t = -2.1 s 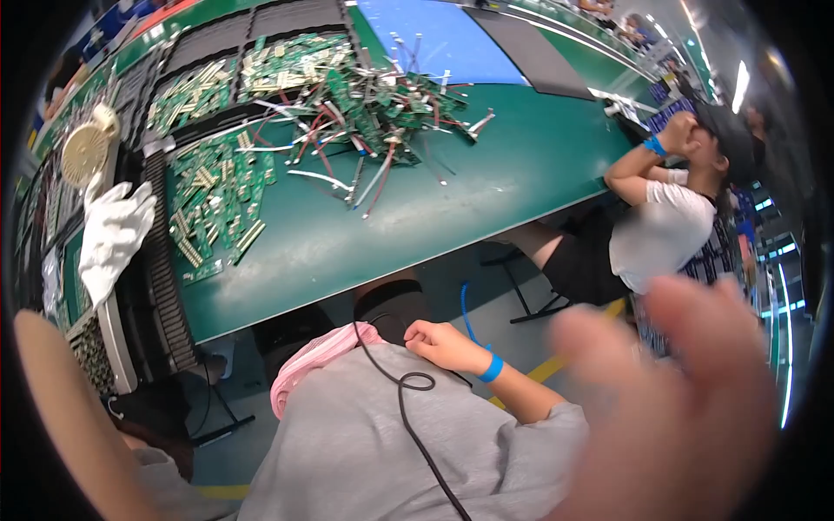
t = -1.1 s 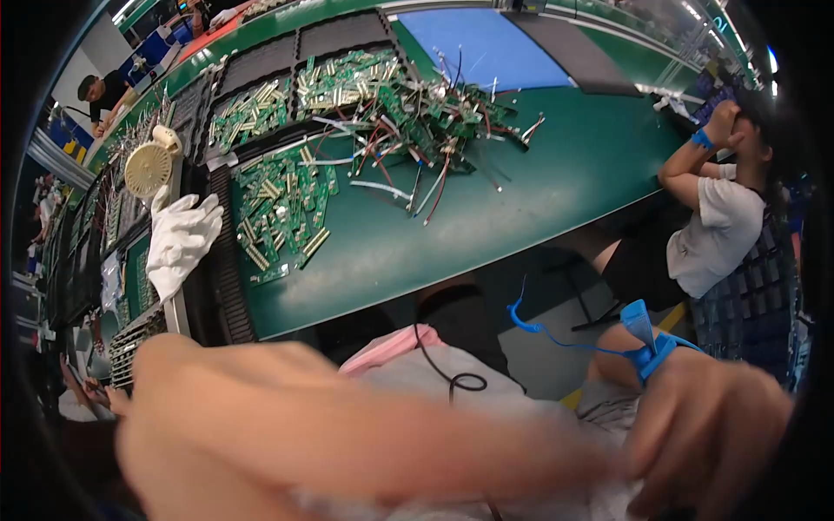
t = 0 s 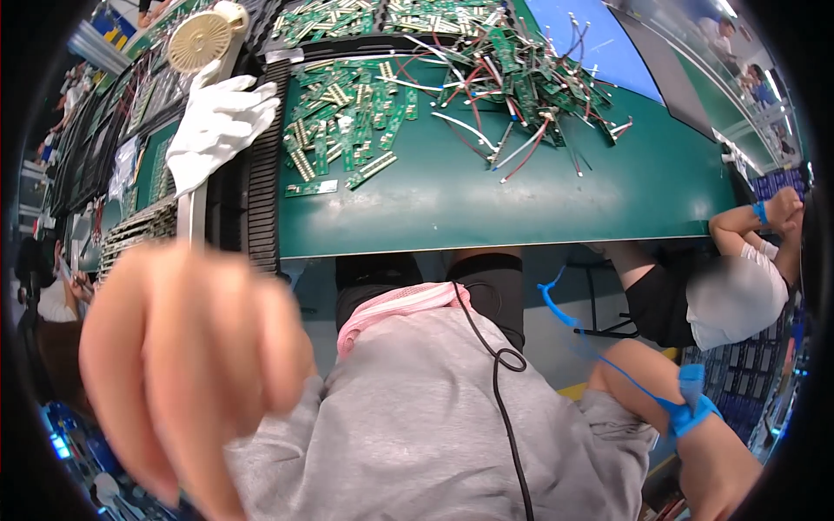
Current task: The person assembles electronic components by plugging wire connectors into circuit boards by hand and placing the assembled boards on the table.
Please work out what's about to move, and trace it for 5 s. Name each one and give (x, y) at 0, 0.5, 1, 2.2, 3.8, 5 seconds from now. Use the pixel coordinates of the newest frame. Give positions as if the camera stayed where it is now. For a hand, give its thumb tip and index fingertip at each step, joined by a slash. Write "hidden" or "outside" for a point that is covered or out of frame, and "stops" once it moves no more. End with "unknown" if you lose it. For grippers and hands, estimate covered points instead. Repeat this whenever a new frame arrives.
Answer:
left hand: (172, 479)/(192, 479) (388, 450)/(473, 450) (237, 401)/(290, 409) (160, 470)/(162, 467) (144, 466)/(138, 458) (385, 190)/(379, 169)

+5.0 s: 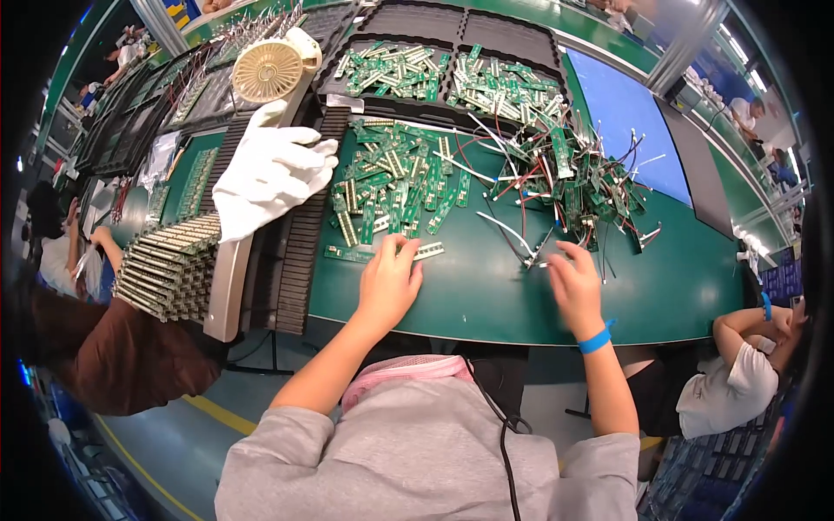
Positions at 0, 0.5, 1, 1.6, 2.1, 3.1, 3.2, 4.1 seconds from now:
narrow green circuit board: (422, 253) (417, 276) (474, 307) (492, 330) (496, 332) (482, 341) (474, 340) hidden
green circuit board with wires: hidden (522, 315) (508, 357) (510, 339) (502, 349) (489, 365) (484, 365) (482, 371)
left hand: (417, 267)/(416, 246) (419, 268)/(414, 257) (464, 307)/(470, 285) (481, 346)/(490, 305) (470, 352)/(494, 326) (472, 351)/(485, 295) (476, 350)/(494, 314) (474, 350)/(473, 329)
right hand: (558, 266)/(557, 258) (596, 270)/(593, 258) (526, 313)/(508, 308) (505, 336)/(508, 335) (503, 339)/(510, 344) (492, 336)/(497, 346) stops

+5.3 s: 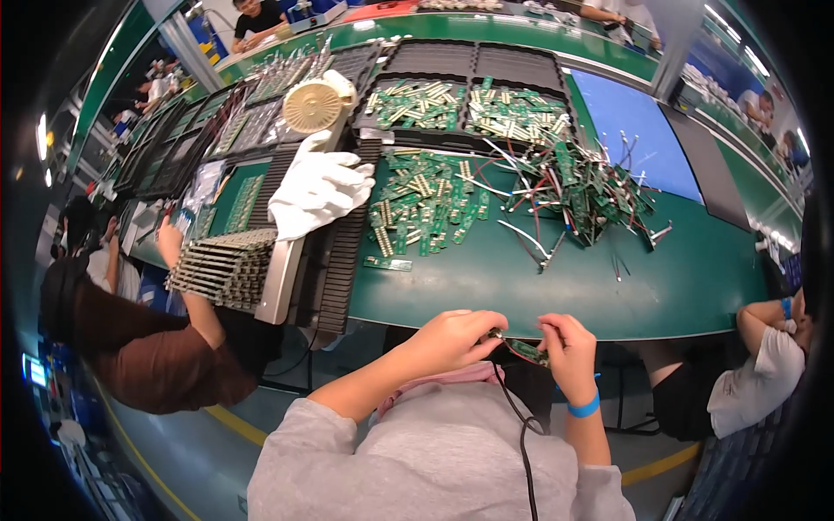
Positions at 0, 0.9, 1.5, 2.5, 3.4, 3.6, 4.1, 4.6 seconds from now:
narrow green circuit board: (493, 335) (481, 332) (478, 340) (496, 343) (494, 343) (505, 332) (589, 305) (590, 299)
green circuit board with wires: (525, 350) (514, 336) (513, 350) (529, 362) (527, 365) (533, 361) (598, 256) (597, 258)
left hand: (496, 343)/(502, 327) (468, 317)/(465, 304) (478, 346)/(479, 332) (482, 346)/(477, 330) (489, 350)/(484, 335) (504, 338)/(498, 327) (459, 246)/(453, 222) (462, 233)/(458, 232)
right hand: (548, 325)/(544, 320) (539, 323)/(543, 320) (525, 330)/(521, 334) (521, 355)/(528, 350) (514, 358)/(520, 353) (522, 348)/(527, 343) (600, 273)/(605, 269) (510, 228)/(509, 216)

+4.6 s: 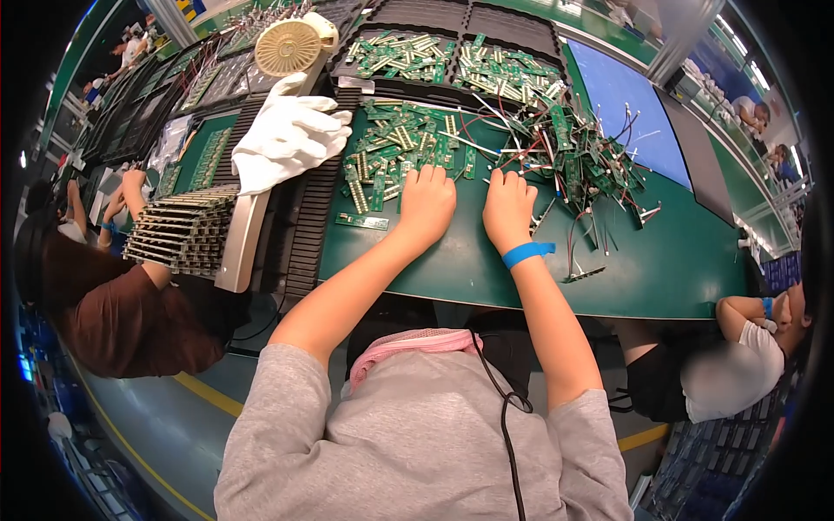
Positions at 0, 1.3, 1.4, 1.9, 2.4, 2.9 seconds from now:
narrow green circuit board: hidden (467, 253) (467, 256) (480, 258) (489, 256) (491, 263)
green circuit board with wires: (541, 215) (513, 278) (512, 280) (506, 284) (501, 287) (497, 290)
left hand: (446, 194)/(442, 192) (474, 269)/(465, 259) (471, 271)/(466, 258) (478, 272)/(470, 264) (483, 273)/(482, 257) (487, 270)/(487, 254)
right hand: (497, 192)/(497, 179) (488, 267)/(490, 269) (487, 269)/(491, 271) (491, 269)/(495, 270) (502, 265)/(505, 269) (504, 263)/(508, 266)

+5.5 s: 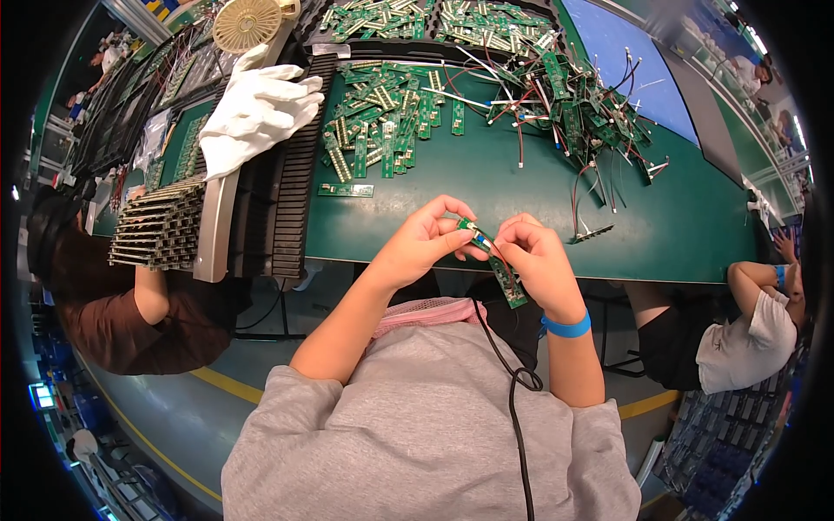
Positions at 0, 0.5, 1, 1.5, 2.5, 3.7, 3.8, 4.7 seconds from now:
narrow green circuit board: (474, 234) (475, 235) (475, 236) (483, 208) (510, 205) stops
green circuit board with wires: (508, 283) (510, 283) (508, 285) (511, 277) (461, 170) stops
narrow green circuit board: hidden hidden hidden hidden hidden (455, 191) (454, 188) (496, 221)
green circuit board with wires: hidden hidden hidden hidden hidden (510, 226) (504, 217) (500, 260)
right hand: (497, 243)/(496, 250) (497, 243)/(496, 252) (496, 244)/(496, 251) (505, 225)/(508, 223) (625, 69)/(629, 63) (522, 200)/(515, 195) (524, 202)/(516, 200) (523, 220)/(516, 232)

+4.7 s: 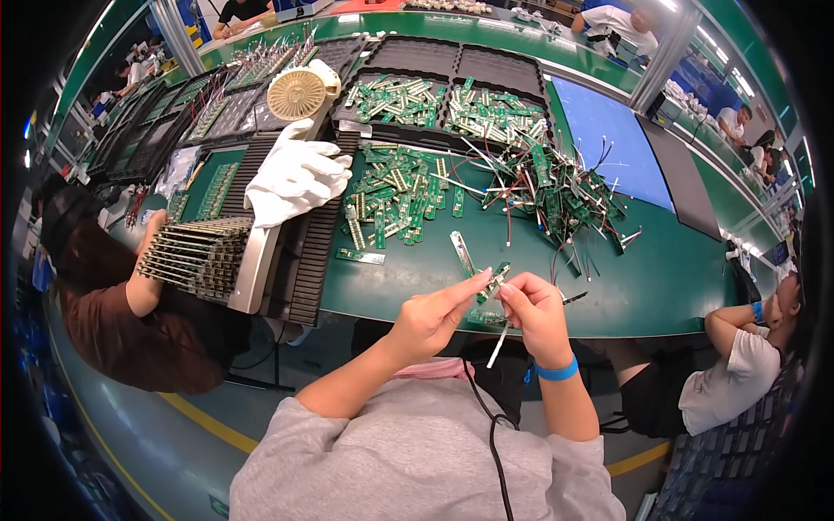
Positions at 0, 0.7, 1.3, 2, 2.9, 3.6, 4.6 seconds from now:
narrow green circuit board: (485, 287) (469, 300) (480, 298) hidden (475, 307) (490, 312) (485, 320)
green circuit board with wires: (487, 318) (475, 329) (483, 326) (489, 327) (516, 341) hidden (521, 313)
left hand: (468, 302)/(484, 276) (463, 311)/(479, 286) (474, 310)/(484, 287) (484, 307)/(484, 287) (481, 295)/(482, 279) (487, 326)/(501, 292) (486, 312)/(492, 284)
right hand: (506, 286)/(501, 296) (493, 286)/(488, 296) (490, 303)/(495, 307) (493, 295)/(498, 299) (525, 307)/(520, 310) (500, 320)/(507, 324) (545, 341)/(532, 327)

